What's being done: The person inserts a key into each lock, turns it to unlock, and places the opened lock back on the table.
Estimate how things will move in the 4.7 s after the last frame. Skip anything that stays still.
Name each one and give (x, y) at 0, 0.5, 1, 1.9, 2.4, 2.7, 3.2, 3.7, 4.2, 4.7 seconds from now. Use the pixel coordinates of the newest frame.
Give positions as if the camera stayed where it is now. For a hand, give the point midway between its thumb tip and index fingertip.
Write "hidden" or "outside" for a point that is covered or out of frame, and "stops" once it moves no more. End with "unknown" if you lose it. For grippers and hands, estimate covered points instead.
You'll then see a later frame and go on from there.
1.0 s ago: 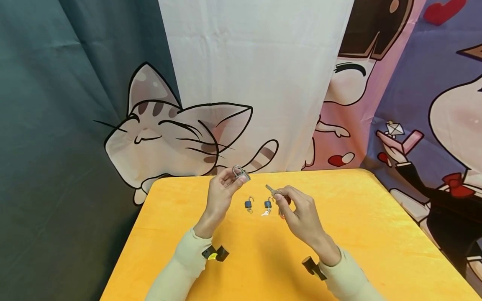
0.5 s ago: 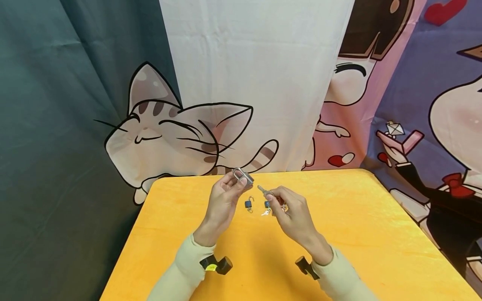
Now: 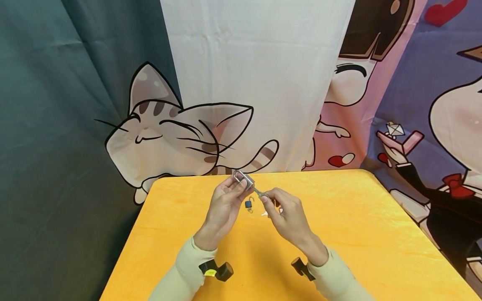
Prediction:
silver padlock: (246, 180) (246, 183) (252, 189) (255, 193) (255, 193) (256, 195) (255, 197) (256, 200) (256, 205) (255, 210)
bunch of silver keys: (260, 194) (259, 195) (260, 197) (265, 210) (265, 212) (265, 213) (258, 216) (256, 219) (254, 225) (252, 228)
left hand: (245, 181) (246, 185) (251, 190) (255, 194) (257, 195) (258, 199) (259, 201) (259, 205) (259, 211) (259, 215)
right hand: (261, 200) (260, 202) (259, 203) (260, 209) (261, 211) (260, 212) (257, 208) (267, 195) (258, 201) (255, 210)

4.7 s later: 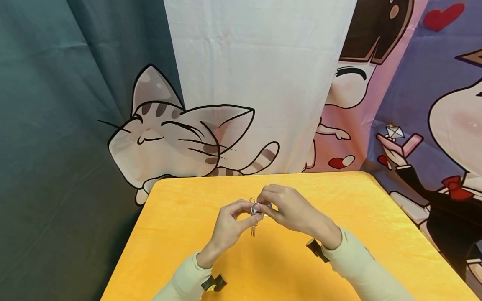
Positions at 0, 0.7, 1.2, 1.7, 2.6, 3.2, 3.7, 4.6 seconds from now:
silver padlock: (256, 210) (255, 211) (253, 211) (254, 210) (253, 209) (248, 205) (242, 201) (242, 201)
bunch of silver keys: (253, 228) (247, 228) (242, 218) hidden hidden hidden (238, 218) (240, 214)
left hand: (260, 215) (257, 214) (255, 214) (253, 214) (252, 213) (248, 208) (243, 203) (240, 200)
right hand: (256, 210) (258, 207) (264, 207) (268, 209) (271, 208) (271, 199) (269, 210) (269, 228)

